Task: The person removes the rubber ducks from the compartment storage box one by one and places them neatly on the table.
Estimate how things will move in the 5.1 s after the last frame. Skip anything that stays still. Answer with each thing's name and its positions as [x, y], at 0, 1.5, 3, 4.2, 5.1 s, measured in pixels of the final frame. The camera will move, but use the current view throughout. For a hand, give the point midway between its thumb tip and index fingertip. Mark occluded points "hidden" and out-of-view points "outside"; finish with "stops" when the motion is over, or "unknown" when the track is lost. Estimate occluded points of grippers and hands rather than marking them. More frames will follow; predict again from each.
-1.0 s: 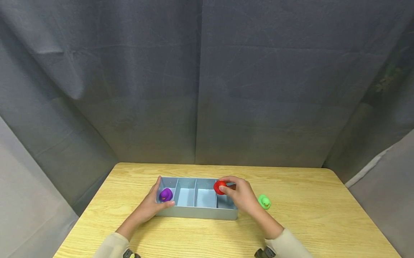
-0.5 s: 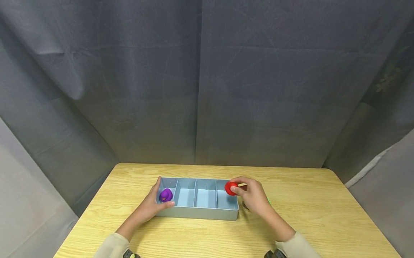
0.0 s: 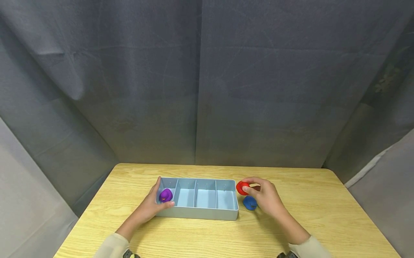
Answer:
red rubber duck: [243, 188] [276, 196] [277, 202] stops
right hand: [247, 183] [278, 190] [281, 195] [266, 186] [238, 188]

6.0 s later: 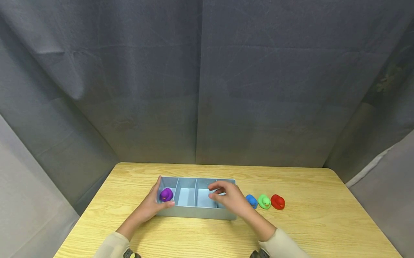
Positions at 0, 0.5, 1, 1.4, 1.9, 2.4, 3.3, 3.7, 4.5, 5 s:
right hand: [214, 190] [202, 188] [190, 185] [182, 185] [176, 186] [173, 187] [172, 191] [172, 190] [173, 189] [173, 186]

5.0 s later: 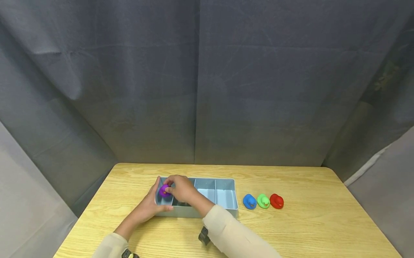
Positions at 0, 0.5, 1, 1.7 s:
purple rubber duck: [166, 191] [168, 186] [177, 182] [196, 182]
right hand: [172, 186] [175, 181] [185, 178] [202, 177]

